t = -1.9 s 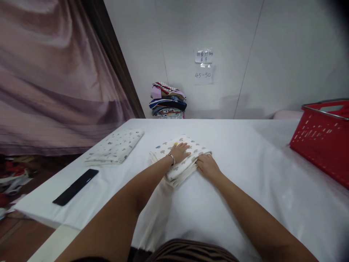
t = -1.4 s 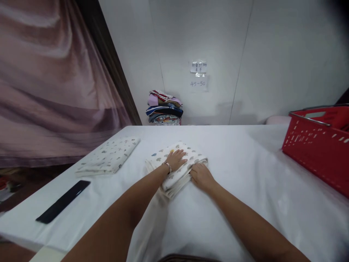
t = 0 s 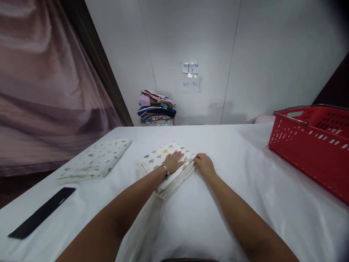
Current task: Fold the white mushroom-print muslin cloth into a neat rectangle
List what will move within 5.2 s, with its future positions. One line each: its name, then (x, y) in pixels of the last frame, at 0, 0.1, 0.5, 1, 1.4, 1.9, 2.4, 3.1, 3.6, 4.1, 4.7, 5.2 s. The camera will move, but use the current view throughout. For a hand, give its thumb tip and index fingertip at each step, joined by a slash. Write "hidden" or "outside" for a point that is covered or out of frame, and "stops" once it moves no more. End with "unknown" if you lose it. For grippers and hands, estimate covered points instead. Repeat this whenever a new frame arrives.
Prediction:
left hand: (184, 162)/(184, 155) (186, 161)/(185, 154) (189, 164)/(188, 162) (187, 162)/(186, 163) (187, 163)/(186, 162) (187, 163)/(187, 162) (188, 162)/(188, 161) (184, 159)/(184, 152) (184, 159)/(184, 152) (184, 159)/(184, 152) (181, 162)/(181, 155) unknown
right hand: (196, 162)/(193, 161) (196, 162)/(193, 161) (197, 162)/(194, 160) (197, 167)/(193, 163) (198, 166)/(194, 165) (196, 169)/(191, 165) (192, 168)/(191, 167) (194, 169)/(192, 168) (193, 167)/(190, 164) (192, 169)/(188, 166) (194, 171)/(191, 169) (198, 169)/(194, 167)

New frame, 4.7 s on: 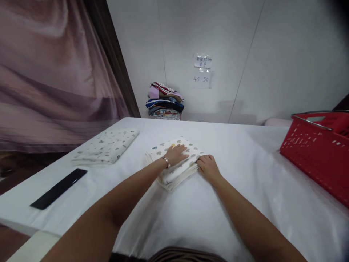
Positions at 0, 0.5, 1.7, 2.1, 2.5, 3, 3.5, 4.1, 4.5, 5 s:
white mushroom-print muslin cloth: (174, 159) (175, 159) (171, 160) (178, 162) (175, 163) (192, 161) (194, 160) stops
right hand: (199, 166)/(196, 165) (204, 165)/(200, 162) (193, 161)/(193, 153) (182, 165)/(184, 157) unknown

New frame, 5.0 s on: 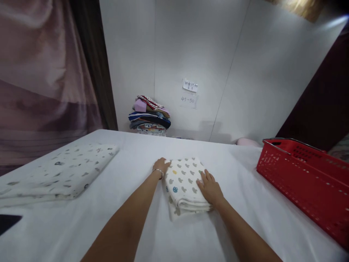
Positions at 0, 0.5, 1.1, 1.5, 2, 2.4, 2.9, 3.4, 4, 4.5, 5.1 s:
white mushroom-print muslin cloth: (188, 183) (186, 184) (191, 184) (190, 186) (188, 191) (189, 191) (188, 193) (190, 196) (190, 203) (190, 199) (189, 199)
left hand: (170, 163)/(167, 160) (188, 188)/(186, 176) (177, 200)/(173, 188) (174, 201)/(170, 186) (166, 196)/(159, 185) (166, 197)/(160, 186) (167, 196)/(159, 186) (164, 197)/(159, 187) (167, 209)/(169, 200) (176, 225)/(178, 222) (176, 218)/(175, 224)
right hand: (199, 182)/(201, 173) (199, 182)/(201, 172) (220, 188)/(216, 190) (216, 192)/(215, 191) (216, 202)/(218, 194) (213, 201)/(216, 191) (216, 202)/(216, 192) (216, 204)/(216, 193) (220, 213)/(220, 198) (199, 230)/(194, 222) (199, 229)/(196, 225)

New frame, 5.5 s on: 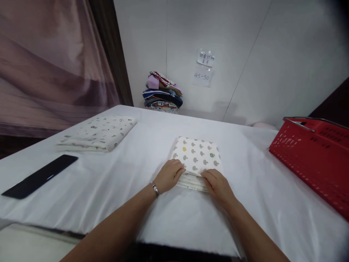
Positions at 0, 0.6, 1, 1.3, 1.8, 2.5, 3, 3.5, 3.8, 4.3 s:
left hand: (184, 170)/(183, 174) (187, 175)/(189, 176) (187, 175)/(188, 177) (186, 177)/(191, 178) (185, 180)/(190, 182) (188, 182)/(189, 182) (188, 181)/(189, 181) (188, 183)/(189, 180) (187, 181)/(189, 180) (188, 187)/(190, 180)
right hand: (206, 179)/(200, 176) (208, 178)/(203, 180) (207, 179)/(200, 177) (207, 183)/(199, 180) (206, 184)/(200, 184) (202, 186)/(199, 184) (202, 187)/(199, 184) (205, 186)/(199, 182) (204, 186)/(200, 182) (202, 187)/(198, 183)

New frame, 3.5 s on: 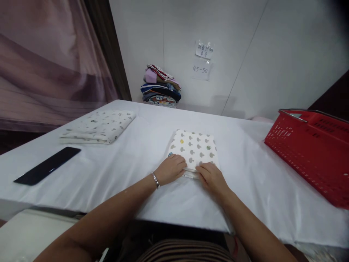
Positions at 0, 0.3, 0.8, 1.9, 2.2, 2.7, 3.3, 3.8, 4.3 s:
left hand: (184, 170)/(186, 168) (184, 169)/(186, 168) (185, 174)/(187, 168) (185, 170)/(186, 168) (184, 173)/(185, 169) (183, 170)/(184, 170) (181, 172)/(184, 173) (186, 156)/(187, 148) (187, 159)/(186, 149)
right hand: (200, 172)/(195, 170) (200, 173)/(195, 170) (198, 174)/(194, 171) (199, 173)/(195, 170) (195, 178)/(194, 172) (201, 175)/(194, 172) (192, 167)/(188, 156) (181, 181)/(180, 160) (196, 152)/(201, 144)

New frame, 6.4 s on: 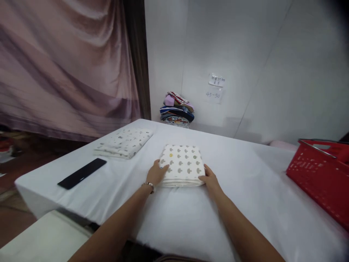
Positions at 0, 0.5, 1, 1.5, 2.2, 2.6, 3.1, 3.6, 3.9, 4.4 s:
right hand: (200, 176)/(202, 161) (206, 177)/(206, 169) (200, 181)/(196, 176) (196, 179)/(192, 179) (196, 183)/(191, 181) (198, 182)/(192, 180) (194, 182)/(191, 180) stops

